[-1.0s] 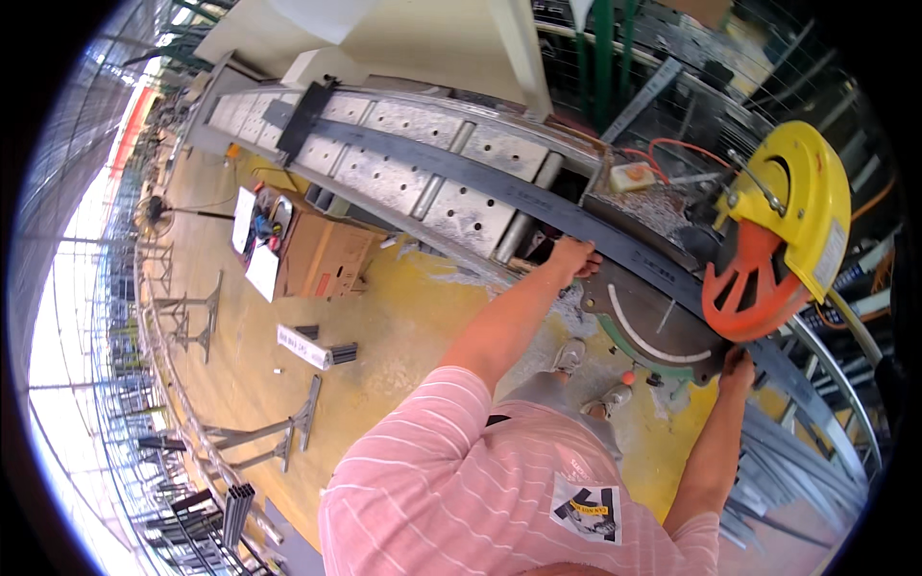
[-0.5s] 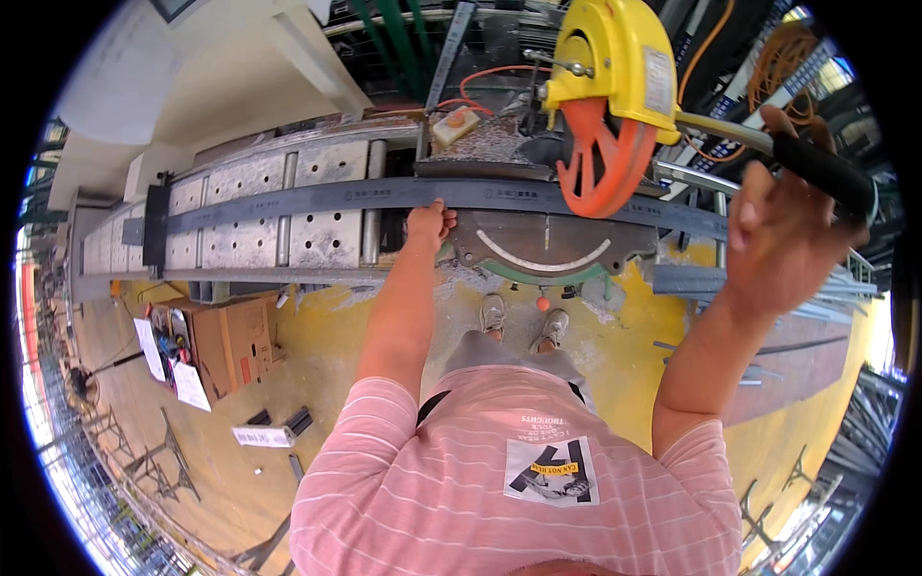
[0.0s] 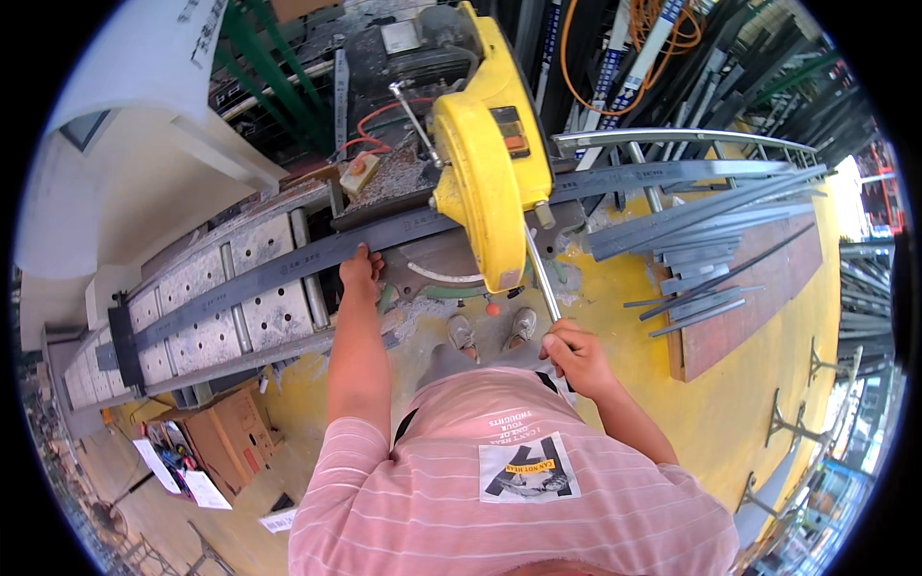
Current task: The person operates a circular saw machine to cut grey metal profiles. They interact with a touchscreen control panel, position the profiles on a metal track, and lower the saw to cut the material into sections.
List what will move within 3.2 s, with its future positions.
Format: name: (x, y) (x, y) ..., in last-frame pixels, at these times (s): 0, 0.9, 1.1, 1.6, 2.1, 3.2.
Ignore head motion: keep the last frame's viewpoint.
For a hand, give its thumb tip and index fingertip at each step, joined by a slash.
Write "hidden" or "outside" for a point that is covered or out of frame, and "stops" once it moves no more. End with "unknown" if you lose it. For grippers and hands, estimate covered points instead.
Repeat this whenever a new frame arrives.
long grey metal profile: (274, 274) (294, 354) (312, 431) outside outside outside
yellow circular saw head with orange guard and handle: (487, 180) (465, 95) (465, 95) (465, 95) hidden hidden
left hand: (362, 245)/(368, 253) (411, 341)/(401, 335) (467, 394)/(452, 389) (466, 551)/(448, 548) outside outside
right hand: (547, 342)/(548, 356) (575, 270)/(573, 191) (543, 405)/(510, 381) (511, 511)/(475, 518) outside outside

